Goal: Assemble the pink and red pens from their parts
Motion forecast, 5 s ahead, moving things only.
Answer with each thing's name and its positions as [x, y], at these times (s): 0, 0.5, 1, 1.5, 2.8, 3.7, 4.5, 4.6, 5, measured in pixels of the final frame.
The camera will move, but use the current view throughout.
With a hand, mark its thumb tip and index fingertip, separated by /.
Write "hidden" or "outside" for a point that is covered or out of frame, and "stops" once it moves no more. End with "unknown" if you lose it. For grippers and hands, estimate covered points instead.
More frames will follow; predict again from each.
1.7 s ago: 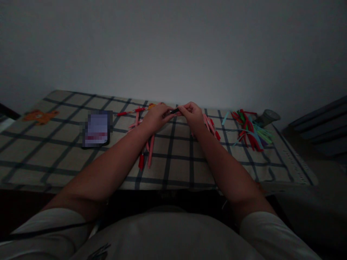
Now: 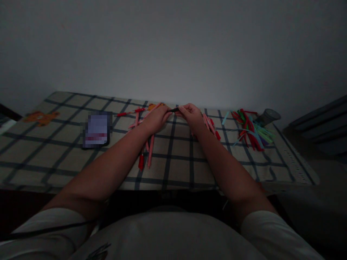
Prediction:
black pen: [173, 110] [172, 111] [175, 110] [172, 110] [175, 109] [175, 110] [179, 110] stops
left hand: [170, 114]/[171, 115] [169, 116]/[168, 115] [170, 113]/[172, 116] [170, 115]/[167, 115] [172, 114]/[170, 114] [171, 115]/[172, 116] [176, 127]/[177, 115] [174, 132]/[179, 114] [175, 132]/[178, 115]

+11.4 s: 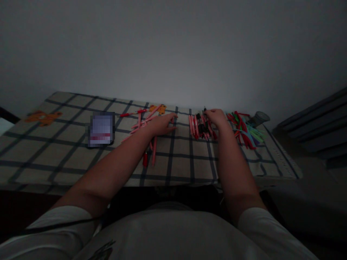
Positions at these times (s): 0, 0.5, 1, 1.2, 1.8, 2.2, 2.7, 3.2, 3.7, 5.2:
pink pen: [155, 149] [155, 149] [155, 149] [155, 149] [155, 149] [157, 147] [156, 150] [159, 137] [173, 114] [175, 114]
left hand: [174, 128]/[176, 119] [174, 128]/[177, 118] [171, 118]/[172, 112] [168, 115]/[169, 109] [163, 110]/[163, 107] [162, 109]/[162, 106] [163, 109]/[162, 106] [162, 109]/[162, 107] [173, 113]/[172, 116] [170, 113]/[171, 113]
right hand: [206, 113]/[204, 118] [202, 116]/[202, 116] [203, 116]/[202, 116] [202, 116]/[202, 117] [177, 121]/[177, 124] [160, 134]/[152, 136] [162, 138]/[158, 140] [161, 125]/[164, 127] [175, 103]/[177, 108] [173, 104]/[176, 116]

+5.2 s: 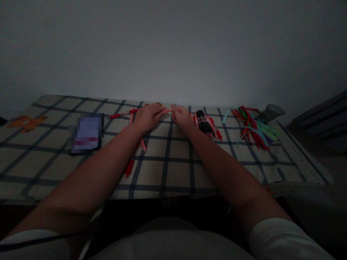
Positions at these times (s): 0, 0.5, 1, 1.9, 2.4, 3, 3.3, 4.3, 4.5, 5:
right hand: [168, 101]/[173, 115] [166, 100]/[173, 115] [167, 99]/[173, 115] [168, 98]/[175, 114] [169, 98]/[173, 111] [168, 98]/[174, 112] [169, 99]/[175, 112] [170, 99]/[175, 112] [172, 102]/[175, 112] [171, 100]/[174, 108]

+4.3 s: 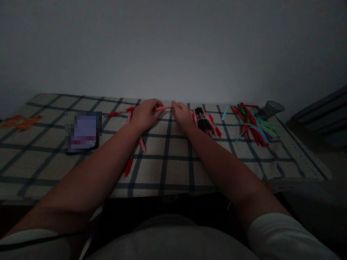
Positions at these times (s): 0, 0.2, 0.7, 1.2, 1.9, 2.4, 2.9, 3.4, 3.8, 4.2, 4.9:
pink pen: [168, 107] [168, 106] [169, 106] [168, 107] [169, 106] [169, 106] [170, 105] [173, 103] [176, 101] [179, 99] [172, 103]
right hand: [168, 96]/[174, 110] [170, 100]/[174, 109] [169, 97]/[172, 105] [167, 98]/[173, 111] [171, 100]/[172, 107] [166, 95]/[173, 109] [168, 96]/[173, 106] [168, 91]/[172, 103] [173, 89]/[174, 100] [184, 88]/[179, 97] [166, 102]/[168, 106]

